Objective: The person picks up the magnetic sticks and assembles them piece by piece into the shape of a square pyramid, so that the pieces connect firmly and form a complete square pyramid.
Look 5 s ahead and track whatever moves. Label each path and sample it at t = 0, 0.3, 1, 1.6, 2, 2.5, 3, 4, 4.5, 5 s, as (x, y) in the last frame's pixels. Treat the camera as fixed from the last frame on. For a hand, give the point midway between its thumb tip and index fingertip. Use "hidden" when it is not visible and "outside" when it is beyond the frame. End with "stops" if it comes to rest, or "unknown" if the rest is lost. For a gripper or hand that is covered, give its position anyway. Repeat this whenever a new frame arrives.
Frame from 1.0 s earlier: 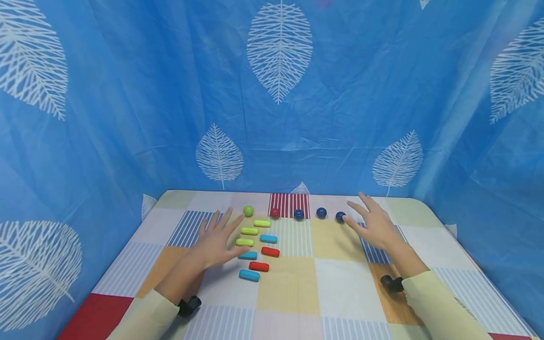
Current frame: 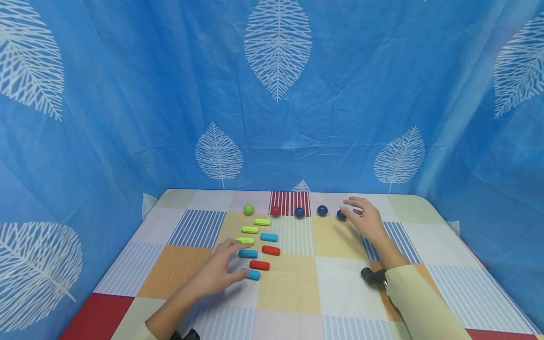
light blue magnetic stick: (252, 275) (252, 275) (252, 275) (250, 274) (250, 274) (256, 267) (274, 257) (299, 254) (305, 258) (309, 259)
dark blue magnetic ball: (342, 215) (342, 215) (342, 215) (341, 214) (341, 214) (342, 218) (338, 225) (323, 253) (321, 258) (321, 259)
left hand: (253, 260) (254, 269) (251, 277) (252, 278) (252, 279) (260, 271) (278, 261) (302, 257) (308, 261) (308, 254)
right hand: (345, 204) (344, 205) (343, 211) (341, 213) (342, 214) (342, 217) (338, 226) (325, 255) (322, 261) (323, 262)

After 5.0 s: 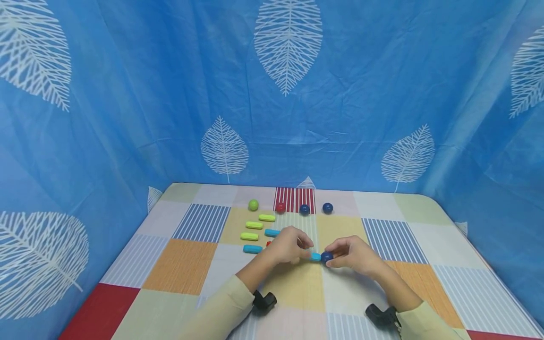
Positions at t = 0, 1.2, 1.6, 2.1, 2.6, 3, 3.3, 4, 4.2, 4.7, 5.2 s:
light blue magnetic stick: (314, 257) (323, 250) (323, 249) (324, 251) (326, 253) (326, 254) (324, 255) (322, 254) (323, 255) (326, 251) (337, 248)
dark blue magnetic ball: (327, 258) (339, 251) (339, 250) (340, 253) (342, 254) (342, 254) (340, 256) hidden hidden hidden (348, 263)
dark blue magnetic ball: (304, 209) (304, 210) (304, 214) (311, 227) (307, 241) (306, 250) (309, 252) (308, 252) (308, 252) (314, 244) (331, 236)
left hand: (314, 252) (311, 210) (311, 216) (317, 229) (313, 244) (313, 253) (314, 255) (285, 255) (276, 260) (269, 266) (270, 266)
right hand: (328, 260) (340, 253) (340, 253) (341, 255) (342, 256) (343, 257) (342, 258) (327, 254) (325, 255) (328, 251) (337, 246)

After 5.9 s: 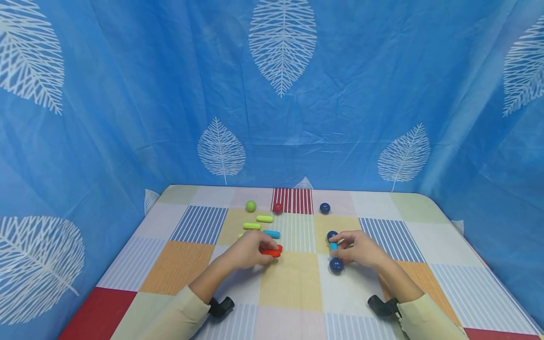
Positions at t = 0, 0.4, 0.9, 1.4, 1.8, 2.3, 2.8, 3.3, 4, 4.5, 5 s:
red magnetic stick: (271, 253) (276, 250) (290, 243) (306, 235) (314, 235) stops
dark blue magnetic ball: (325, 208) (325, 208) (325, 208) (325, 208) (325, 208) (325, 208) (325, 208) (325, 208) (326, 212) (323, 214) (314, 221)
left hand: (277, 258) (283, 254) (297, 246) (313, 239) (320, 238) (323, 238) (325, 231) (328, 208) (330, 213) (329, 214) (319, 221)

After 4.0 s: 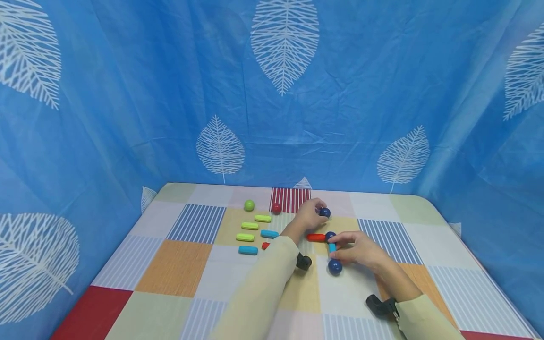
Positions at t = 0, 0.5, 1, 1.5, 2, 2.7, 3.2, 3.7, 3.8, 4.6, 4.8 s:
light blue magnetic stick: (332, 249) (333, 250) (333, 250) (333, 249) (333, 250) (333, 251) (328, 259) (324, 266) (322, 266) (317, 267) (317, 268)
dark blue magnetic ball: (335, 266) (335, 267) (335, 266) (336, 266) (336, 266) (336, 267) (323, 273) (309, 273) (306, 270) (300, 266) (300, 265)
dark blue magnetic ball: (331, 237) (330, 237) (331, 238) (332, 237) (332, 238) (332, 238) (333, 247) (337, 259) (337, 260) (335, 269) (334, 269)
red magnetic stick: (316, 238) (316, 238) (316, 238) (316, 238) (316, 238) (317, 238) (320, 241) (326, 246) (327, 246) (331, 252) (331, 252)
dark blue magnetic ball: (325, 212) (322, 215) (313, 221) (300, 231) (302, 235) (302, 236) (305, 234) (318, 234) (322, 235) (329, 240) (329, 240)
left hand: (329, 214) (328, 214) (318, 221) (308, 232) (307, 237) (303, 239) (312, 262) (314, 276) (311, 274) (305, 270) (301, 267)
right hand: (331, 251) (331, 250) (331, 247) (332, 246) (332, 246) (334, 236) (333, 246) (335, 260) (336, 262) (335, 272) (335, 269)

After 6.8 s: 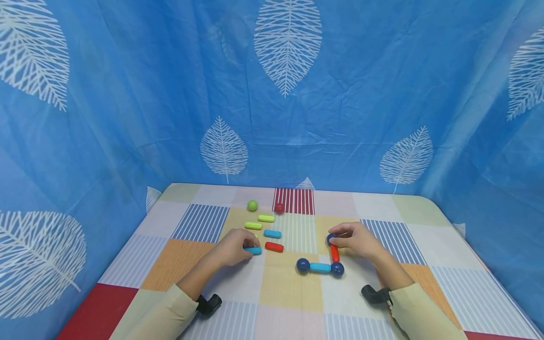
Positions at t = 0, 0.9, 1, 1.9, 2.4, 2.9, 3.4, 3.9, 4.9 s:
light blue magnetic stick: (253, 250) (273, 244) (278, 244) (306, 237) (316, 237) stops
left hand: (258, 254) (279, 248) (284, 247) (312, 239) (320, 240) (323, 241) (298, 214) (284, 208) (287, 210)

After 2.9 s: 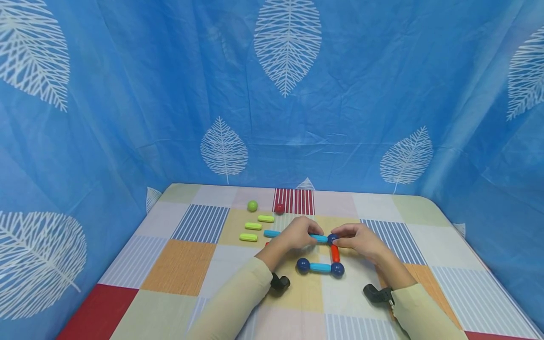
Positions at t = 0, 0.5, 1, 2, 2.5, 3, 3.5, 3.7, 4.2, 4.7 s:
red magnetic ball: (280, 209) (279, 208) (279, 208) (281, 209) (294, 220) (300, 233) (303, 237) stops
left hand: (323, 241) (298, 215) (284, 208) (287, 210) (299, 221) (305, 236) (307, 240) (305, 239) (289, 241) (282, 249)

